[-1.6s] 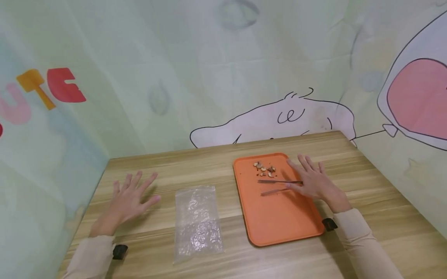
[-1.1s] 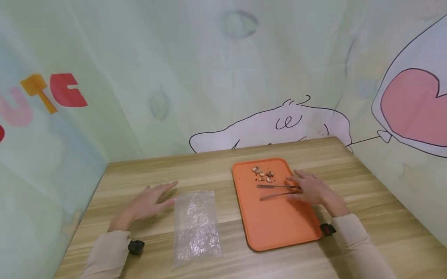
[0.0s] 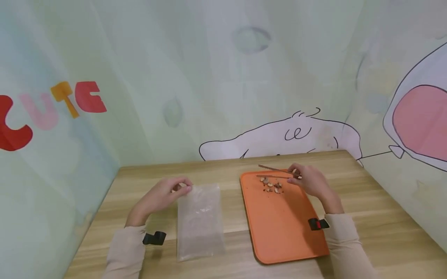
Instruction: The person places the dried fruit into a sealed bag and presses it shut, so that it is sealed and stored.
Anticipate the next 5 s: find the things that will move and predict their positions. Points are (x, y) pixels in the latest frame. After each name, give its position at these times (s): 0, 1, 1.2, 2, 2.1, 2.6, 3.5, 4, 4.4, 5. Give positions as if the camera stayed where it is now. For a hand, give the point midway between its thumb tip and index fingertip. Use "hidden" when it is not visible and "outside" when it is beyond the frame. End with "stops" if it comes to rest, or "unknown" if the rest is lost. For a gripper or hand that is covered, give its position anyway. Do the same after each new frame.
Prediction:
clear zip bag: (200, 221) (219, 191) (220, 191) (220, 198) (220, 197) (221, 194) (221, 190) stops
metal tongs: (283, 174) (281, 174) (282, 172) (252, 167) (252, 168) (282, 158) (282, 168) (256, 162) (254, 165) (288, 170)
small dried fruit piece: (262, 180) (262, 180) (262, 177) (222, 173) hidden hidden hidden hidden hidden hidden
small dried fruit piece: (265, 182) (265, 182) (265, 182) (265, 182) (265, 182) (265, 182) (261, 167) (228, 165) (226, 168) hidden
left hand: (185, 189) (202, 178) (203, 179) (204, 181) (204, 181) (201, 184) stops
right hand: (279, 177) (279, 174) (279, 172) (257, 167) (255, 168) (280, 162) (280, 169) (261, 163) (258, 165) (287, 171)

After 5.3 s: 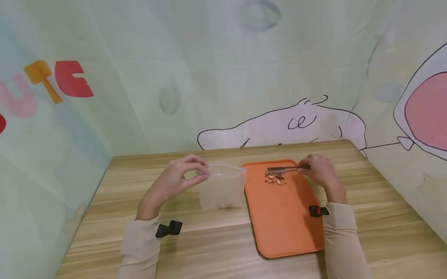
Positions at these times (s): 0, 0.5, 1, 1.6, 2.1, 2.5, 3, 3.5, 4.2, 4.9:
metal tongs: (289, 168) (285, 168) (281, 162) (259, 159) (273, 155) (292, 163) (290, 172) (280, 169) (269, 176) (264, 154)
small dried fruit piece: (267, 174) (265, 172) (258, 164) (226, 163) hidden hidden hidden hidden hidden hidden
pale curved dried fruit piece: (271, 177) (271, 177) (271, 177) (271, 177) (271, 177) (271, 177) (267, 174) (248, 182) (249, 182) (237, 156)
right hand: (288, 169) (284, 168) (281, 162) (263, 160) (274, 157) (290, 164) (290, 172) (280, 169) (268, 175) (265, 156)

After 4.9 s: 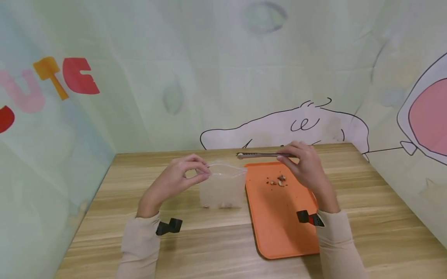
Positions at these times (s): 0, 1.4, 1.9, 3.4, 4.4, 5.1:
metal tongs: (267, 155) (294, 176) (294, 171) (304, 166) (292, 155) (276, 153)
small dried fruit piece: (272, 183) (273, 182) (272, 174) hidden hidden hidden
dark dried fruit piece: (280, 178) (280, 178) (280, 178) (280, 178) (264, 154) hidden
right hand: (268, 157) (292, 175) (292, 171) (302, 166) (291, 158) (276, 157)

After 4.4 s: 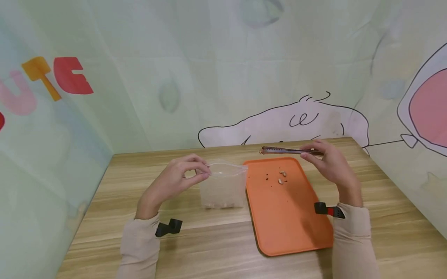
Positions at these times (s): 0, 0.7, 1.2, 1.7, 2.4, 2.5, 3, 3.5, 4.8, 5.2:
metal tongs: (291, 151) (274, 150) (303, 167) (303, 166) (259, 158) (255, 161) (293, 159) (300, 175) (254, 160) (289, 173)
tan dried fruit piece: (284, 174) (284, 174) (284, 174) (280, 167) (227, 162) (221, 166) hidden hidden hidden hidden
right hand: (290, 154) (274, 154) (302, 168) (302, 166) (263, 159) (259, 160) (292, 161) (301, 176) (260, 161) (289, 175)

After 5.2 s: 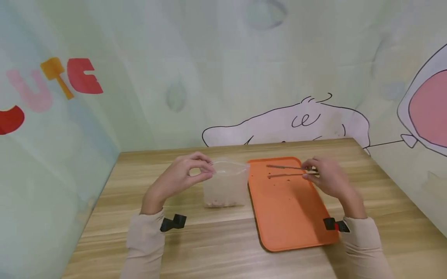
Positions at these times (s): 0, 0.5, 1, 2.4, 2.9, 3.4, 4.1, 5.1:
metal tongs: (292, 171) (302, 189) (310, 189) stops
left hand: (205, 175) (209, 172) (209, 168) (214, 172) (215, 170) (214, 172) (212, 172) (218, 173)
right hand: (292, 173) (288, 178) (239, 168) (219, 175) (219, 171) (220, 175) (224, 171) (224, 172)

